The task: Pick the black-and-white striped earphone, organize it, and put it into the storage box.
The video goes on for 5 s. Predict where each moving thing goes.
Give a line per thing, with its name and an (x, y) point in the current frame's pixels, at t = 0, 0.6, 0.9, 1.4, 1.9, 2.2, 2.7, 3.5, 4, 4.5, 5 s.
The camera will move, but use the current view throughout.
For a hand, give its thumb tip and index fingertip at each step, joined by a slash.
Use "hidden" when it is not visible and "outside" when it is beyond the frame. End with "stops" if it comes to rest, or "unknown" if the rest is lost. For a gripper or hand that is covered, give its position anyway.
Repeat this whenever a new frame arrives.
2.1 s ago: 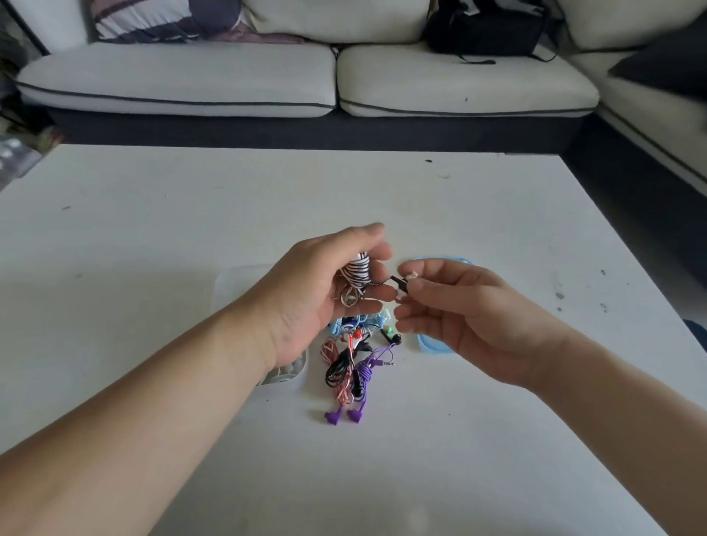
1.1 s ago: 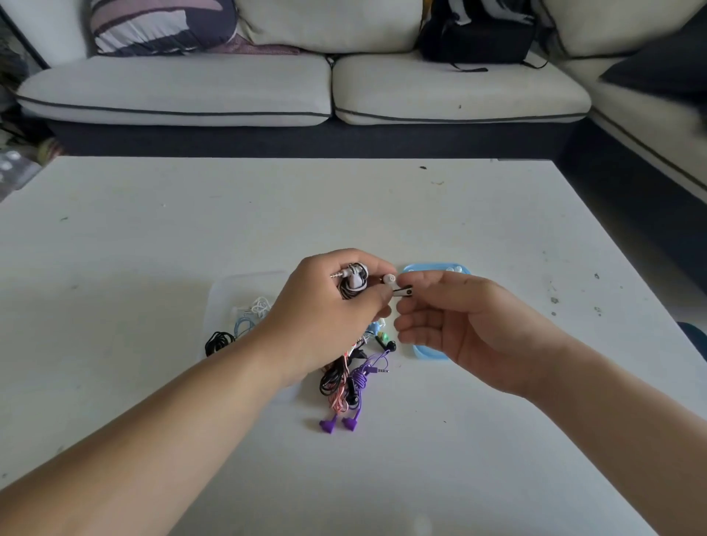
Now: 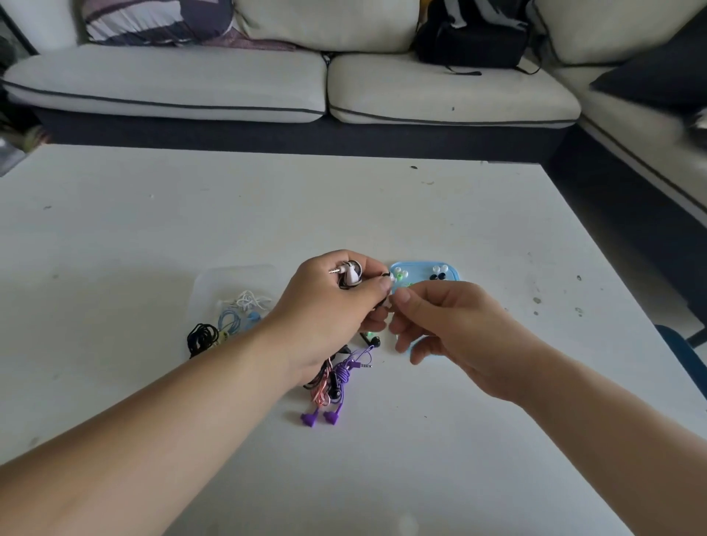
black-and-white striped earphone: (350, 275) (396, 293) (398, 296) (372, 297) (346, 270) (347, 264) (343, 256) stops
white silicone ear tip: hidden (463, 315) (453, 309) (432, 297) (403, 281) (400, 271) (387, 257) (380, 254) (383, 251) stops
left hand: (384, 282)/(385, 280) (424, 303)/(428, 298) (423, 314)/(433, 306) (401, 312)/(407, 301) (383, 274)/(389, 266) (383, 266)/(386, 259) (375, 258)/(378, 251) (368, 254)/(373, 251) (376, 253)/(375, 246) stops
right hand: (398, 296)/(390, 316) (482, 316)/(478, 316) (468, 315)/(456, 312) (475, 326)/(464, 333) (416, 287)/(408, 290) (407, 275)/(401, 277) (394, 262)/(385, 268) (387, 264)/(379, 267) (390, 251)/(386, 261) (396, 259)/(380, 259) (393, 261)/(386, 262)

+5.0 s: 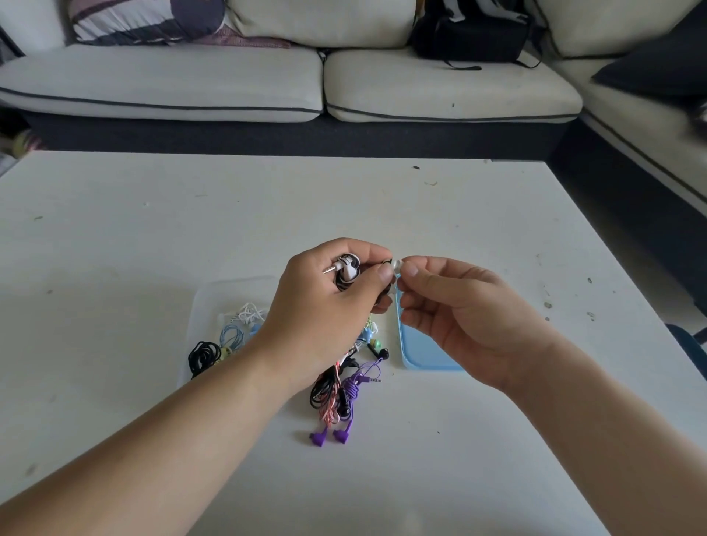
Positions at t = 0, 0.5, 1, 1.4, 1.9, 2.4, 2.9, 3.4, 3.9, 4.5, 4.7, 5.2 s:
black-and-white striped earphone: (347, 271) (348, 271) (346, 272) (350, 274) (345, 271) (354, 277) (370, 315) (352, 292) (353, 277) stops
white silicone ear tip: (398, 266) (396, 267) (393, 270) (390, 269) (395, 266) (403, 278) (405, 288) (393, 278) (402, 274) (401, 273) (404, 274) (405, 281)
white silicone ear tip: hidden hidden hidden hidden hidden hidden (456, 320) (434, 302) (411, 287) (410, 289) (410, 289) (406, 296)
left hand: (383, 269)/(387, 259) (382, 270)/(387, 262) (377, 271)/(383, 265) (377, 272)/(380, 265) (388, 270)/(383, 263) (400, 281)/(397, 277) (401, 296)/(406, 296) (394, 303)/(388, 282) (398, 293)/(391, 267) (398, 291)/(392, 268) (398, 291)/(390, 268) (400, 296)/(391, 279)
right hand: (405, 276)/(397, 276) (400, 274)/(397, 285) (400, 273)/(394, 287) (398, 276)/(391, 286) (406, 268)/(402, 279) (409, 277)/(401, 284) (475, 311)/(467, 318) (442, 310)/(441, 306) (418, 299)/(408, 290) (420, 295)/(405, 293) (420, 295)/(404, 293) (414, 300)/(406, 297)

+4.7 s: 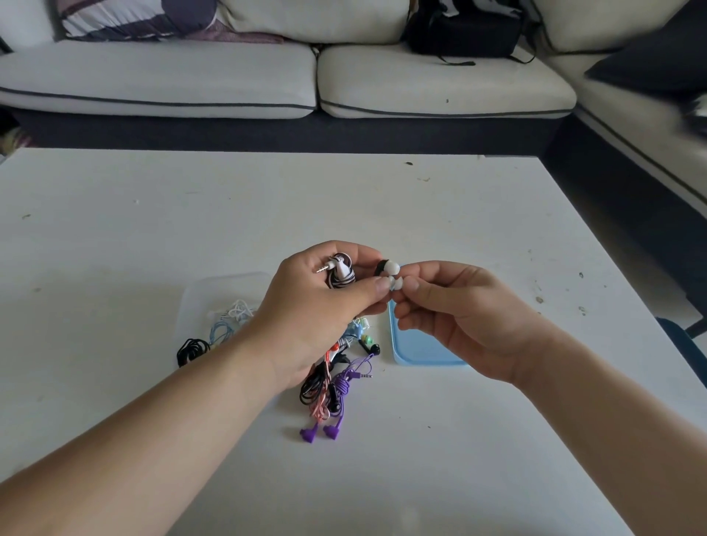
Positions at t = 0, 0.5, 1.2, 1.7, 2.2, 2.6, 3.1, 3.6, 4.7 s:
black-and-white striped earphone: (340, 271) (341, 276) (338, 275) (334, 269) (338, 272) (338, 275) (331, 273) (333, 274) (302, 281)
white silicone ear tip: (392, 269) (393, 276) (390, 273) (388, 266) (392, 270) (388, 274) (379, 269) (376, 267) (354, 283)
white silicone ear tip: (398, 284) (395, 291) (394, 284) (394, 279) (394, 283) (389, 288) (382, 282) (385, 277) (355, 293)
left hand: (386, 286)/(378, 264) (388, 292)/(380, 274) (391, 288)/(378, 272) (386, 280)/(373, 264) (385, 283)/(375, 265) (381, 286)/(373, 269) (376, 284)/(370, 269) (381, 279)/(372, 269) (355, 292)/(340, 280)
right hand: (408, 289)/(392, 288) (402, 295)/(395, 293) (404, 289)/(394, 291) (405, 288)/(396, 293) (405, 287)/(396, 290) (393, 284)/(393, 295) (389, 282)/(389, 285) (396, 284)/(394, 286) (377, 296)/(372, 302)

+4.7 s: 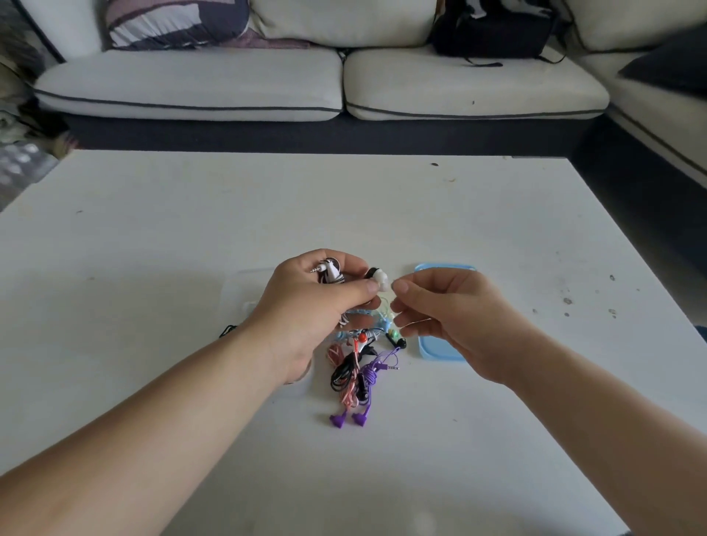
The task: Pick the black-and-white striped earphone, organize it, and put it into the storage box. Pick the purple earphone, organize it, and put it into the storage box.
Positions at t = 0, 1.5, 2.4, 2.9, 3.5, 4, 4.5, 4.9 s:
black-and-white striped earphone: (330, 274) (272, 294) stops
purple earphone: (368, 378) (368, 378) (373, 318) (371, 282) (363, 280) (376, 296) stops
left hand: (381, 285)/(366, 273) (357, 334)/(349, 342) (394, 297)/(398, 316) (384, 270)/(381, 253) (391, 303)/(398, 278) (405, 298)/(418, 295) (402, 295)/(410, 294) (397, 291)/(406, 280)
right hand: (401, 290)/(395, 296) (376, 325)/(362, 331) (436, 351)/(399, 325) (380, 332)/(360, 323) (415, 294)/(402, 306) (423, 323)/(401, 310) (413, 314)/(407, 317) (477, 301)/(470, 307)

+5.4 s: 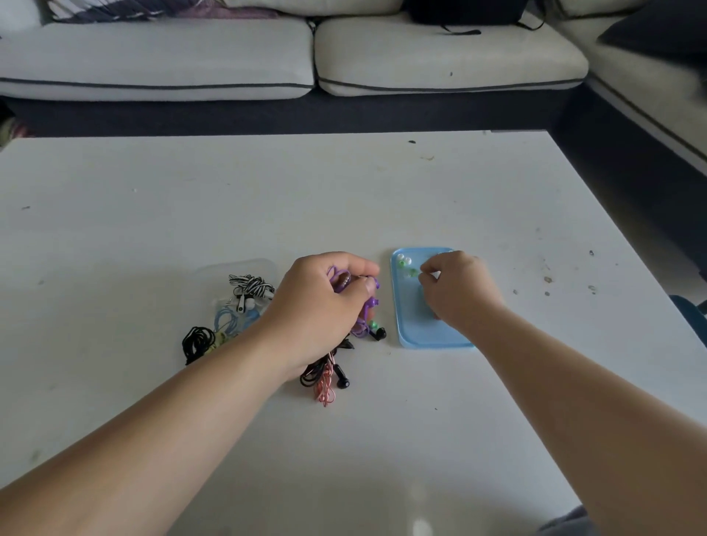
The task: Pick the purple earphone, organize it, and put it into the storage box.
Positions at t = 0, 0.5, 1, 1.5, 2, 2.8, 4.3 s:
purple earphone: (349, 285) (334, 269) (329, 259) (330, 259) (328, 260) (343, 283) (340, 280)
white silicone ear tip: (423, 274) (406, 266) (378, 252) (378, 250) (376, 253) (381, 264) (374, 257)
left hand: (366, 281)/(377, 275) (357, 264)/(364, 252) (362, 249)/(370, 241) (363, 250)/(371, 241) (362, 250)/(369, 244) (369, 263)/(378, 264) (363, 258)/(372, 256)
right hand: (431, 275)/(427, 281) (398, 266)/(397, 266) (392, 267)/(375, 259) (392, 264)/(374, 258) (389, 262)/(374, 261) (390, 269)/(381, 268) (392, 264)/(377, 267)

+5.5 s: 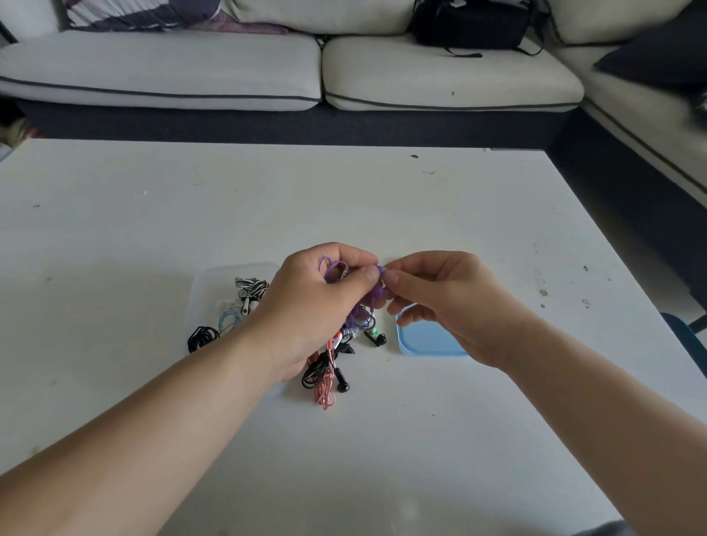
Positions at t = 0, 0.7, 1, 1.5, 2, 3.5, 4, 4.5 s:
purple earphone: (351, 286) (351, 291) (346, 291) (328, 277) stops
white silicone ear tip: (382, 271) (373, 273) (369, 272) (352, 258) (352, 249) stops
white silicone ear tip: hidden (410, 270) (408, 276) (368, 269) (363, 263) (355, 262) stops
left hand: (369, 271)/(377, 267) (368, 290)/(369, 271) (363, 290)/(365, 271) (349, 274)/(342, 247) (349, 266)/(341, 237) (346, 265)/(341, 244) (344, 262)/(338, 242) (344, 265)/(341, 248)
right hand: (391, 279)/(384, 283) (426, 285)/(419, 289) (421, 285)/(413, 293) (372, 273)/(376, 258) (370, 275)/(363, 265) (361, 268)/(359, 268) (358, 264)/(355, 264) (364, 264)/(362, 263)

